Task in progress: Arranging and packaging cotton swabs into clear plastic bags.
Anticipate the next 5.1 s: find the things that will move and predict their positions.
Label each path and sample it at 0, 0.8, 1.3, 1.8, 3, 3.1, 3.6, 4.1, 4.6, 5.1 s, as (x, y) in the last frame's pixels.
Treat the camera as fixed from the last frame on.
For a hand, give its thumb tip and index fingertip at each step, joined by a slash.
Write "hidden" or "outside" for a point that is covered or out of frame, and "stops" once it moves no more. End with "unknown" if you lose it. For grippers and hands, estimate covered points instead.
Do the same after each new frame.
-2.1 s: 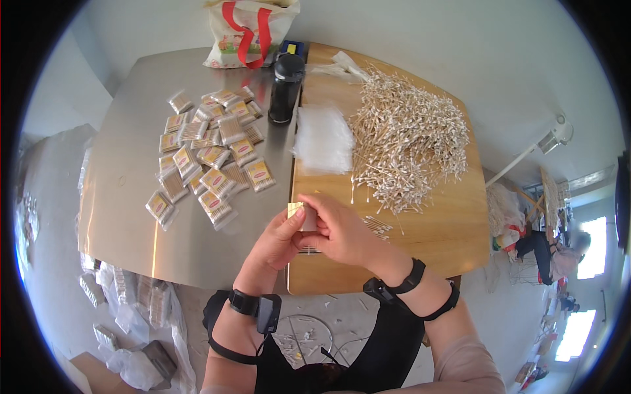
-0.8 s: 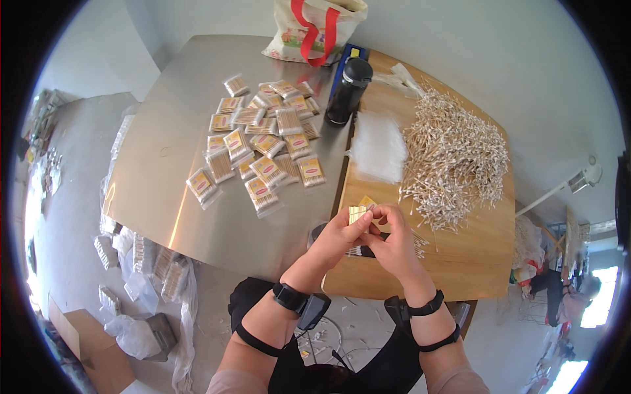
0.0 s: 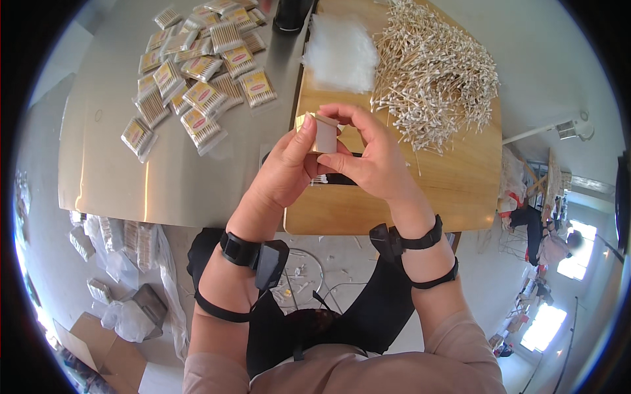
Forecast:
stack of yellow paper labels: (318, 132) (330, 147) (332, 151) (386, 15) hidden hidden hidden hidden hidden hidden
row of cotton swabs: (318, 179) (318, 179) (318, 179) (318, 179) (318, 179) (318, 179) (310, 166) (312, 166) (318, 167) (318, 167)
left hand: (303, 110)/(337, 128) (316, 121)/(338, 151) (323, 128)/(337, 160) (291, 109)/(321, 124) (262, 117)/(283, 104) (261, 122)/(285, 105) (263, 129)/(293, 108) (268, 131)/(292, 110) (273, 129)/(301, 107) (268, 124)/(303, 113)
right hand: (321, 158)/(329, 113) (330, 155)/(328, 129) (325, 162)/(322, 137) (389, 17)/(388, 21) (332, 196)/(342, 163) (321, 203)/(335, 162) (297, 213)/(323, 166) (301, 200)/(328, 154) (335, 143)/(350, 129) (331, 126)/(344, 124)

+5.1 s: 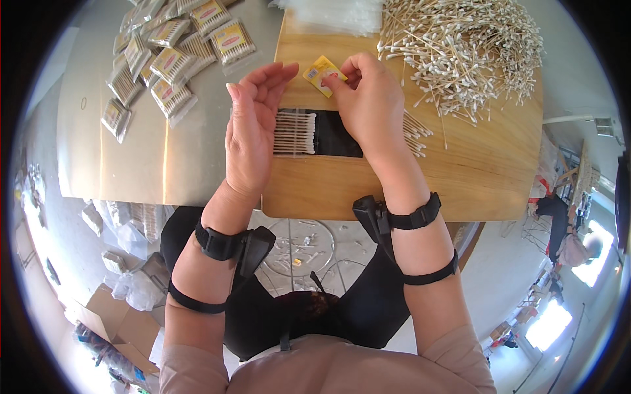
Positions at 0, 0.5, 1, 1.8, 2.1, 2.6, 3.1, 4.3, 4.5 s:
single yellow paper label: (323, 75) (325, 74) (333, 93) (307, 139) (297, 136) (289, 130) (288, 131) (275, 130) (275, 130)
small bunch of cotton swabs: (415, 132) (415, 132) (415, 132) (415, 132) (415, 132) (415, 132) (415, 132) (415, 132) (393, 124)
left hand: (226, 82)/(283, 64) (224, 81)/(283, 64) (228, 80)/(283, 63) (228, 79)/(282, 61) (228, 77)/(283, 61) (206, 76)/(266, 54) (201, 75)/(256, 53) (332, 115)/(348, 89) (342, 118)/(351, 90)
right hand: (327, 79)/(345, 76) (337, 70)/(346, 71) (344, 91)/(349, 87) (320, 129)/(319, 123) (308, 125)/(309, 117) (301, 120)/(306, 111) (301, 118)/(303, 107) (390, 151)/(424, 118) (366, 155)/(402, 113)

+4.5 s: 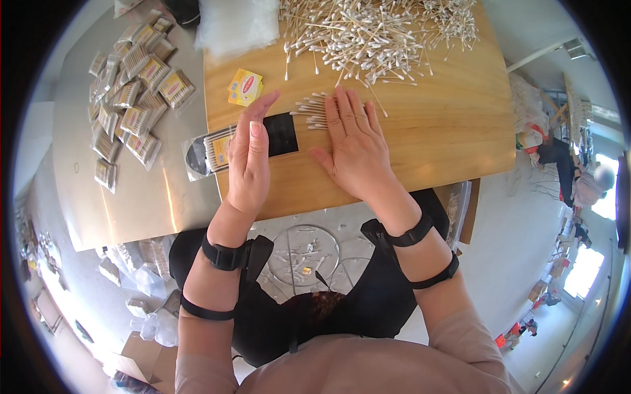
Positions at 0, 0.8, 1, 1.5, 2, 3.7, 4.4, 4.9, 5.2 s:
small bunch of cotton swabs: (315, 111) (298, 126) (301, 126) (303, 128) (299, 131) (306, 132) (306, 132) (306, 132) (299, 131)
left hand: (256, 123)/(271, 96) (245, 116)/(268, 89) (250, 117)/(273, 87) (254, 110)/(279, 86) (241, 114)/(271, 84) (267, 117)/(293, 89) (267, 116)/(294, 91) (268, 115)/(294, 92) (268, 118)/(287, 85)
right hand: (313, 148)/(333, 98) (325, 110)/(325, 80) (337, 104)/(320, 79) (355, 100)/(325, 77) (339, 105)/(312, 83) (333, 127)/(336, 141) (332, 120)/(337, 135) (315, 145)/(319, 108) (308, 148)/(312, 106)

